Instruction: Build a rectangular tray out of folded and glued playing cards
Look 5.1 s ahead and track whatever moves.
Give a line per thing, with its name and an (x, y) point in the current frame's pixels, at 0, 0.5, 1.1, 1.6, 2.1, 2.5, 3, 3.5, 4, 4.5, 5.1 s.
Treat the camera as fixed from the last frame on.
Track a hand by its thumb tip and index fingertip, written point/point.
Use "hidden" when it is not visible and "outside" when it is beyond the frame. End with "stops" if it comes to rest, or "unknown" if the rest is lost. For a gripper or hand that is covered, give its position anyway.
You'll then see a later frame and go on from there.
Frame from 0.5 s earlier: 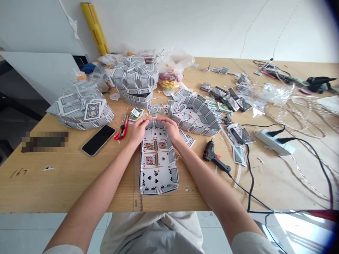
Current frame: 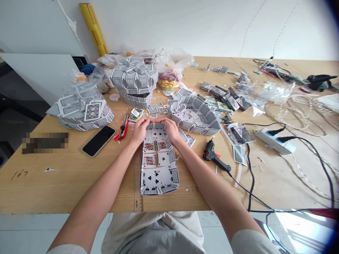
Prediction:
left hand: (150, 120)/(153, 122) (150, 121)/(153, 124) (152, 124)/(153, 124) (152, 124)/(153, 124) (152, 124)/(154, 124) (152, 124)/(154, 124) (152, 124)/(153, 124) (152, 123)/(154, 124) (135, 164)/(141, 152) (146, 195)/(148, 173) (145, 192)/(144, 186)
right hand: (163, 122)/(156, 123) (157, 122)/(156, 124) (157, 122)/(156, 124) (157, 123)/(158, 127) (157, 123)/(158, 126) (157, 123)/(160, 127) (156, 123)/(160, 127) (156, 122)/(158, 127) (175, 163)/(171, 152) (150, 196)/(149, 195) (159, 193)/(158, 187)

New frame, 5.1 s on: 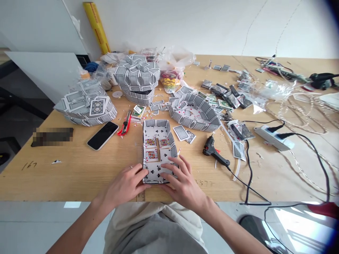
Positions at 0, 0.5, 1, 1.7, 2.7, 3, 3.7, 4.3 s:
left hand: (147, 184)/(146, 178) (146, 183)/(145, 181) (146, 183)/(144, 182) (148, 179)/(145, 178) (146, 177)/(145, 178) (148, 180)/(151, 168) (177, 176)/(178, 174) (185, 186)/(188, 166)
right hand: (160, 184)/(160, 178) (160, 186)/(161, 177) (137, 129)/(141, 121) (137, 129)/(142, 125) (136, 129)/(142, 125) (144, 119)/(145, 115) (166, 121)/(162, 120) (169, 117)/(162, 119)

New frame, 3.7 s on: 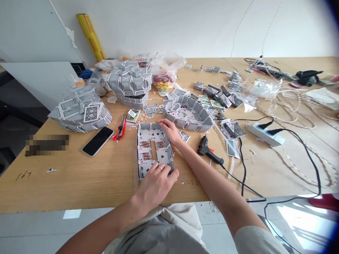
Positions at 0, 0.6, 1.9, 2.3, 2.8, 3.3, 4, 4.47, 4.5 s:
left hand: (172, 177)/(173, 175) (180, 186)/(182, 166) (137, 140)/(131, 149) (135, 140)/(129, 149) (135, 139)/(128, 148) (135, 139)/(129, 148) (140, 145)/(134, 152) stops
right hand: (160, 123)/(156, 123) (163, 119)/(157, 122) (167, 133)/(175, 144) (170, 132)/(175, 143) (174, 133)/(172, 137) (170, 133)/(174, 135) (165, 135)/(173, 144) stops

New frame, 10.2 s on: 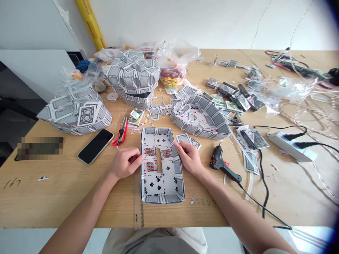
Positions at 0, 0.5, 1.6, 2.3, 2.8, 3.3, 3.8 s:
left hand: (144, 156)/(136, 164) (142, 154)/(133, 162) (144, 156)/(135, 163) (149, 122)/(151, 123) (153, 123)/(152, 125) stops
right hand: (175, 143)/(183, 155) (165, 141)/(155, 130) (161, 144)/(153, 130) (161, 144)/(150, 129) (157, 132)/(156, 124) (164, 125)/(159, 125) (160, 124)/(158, 125)

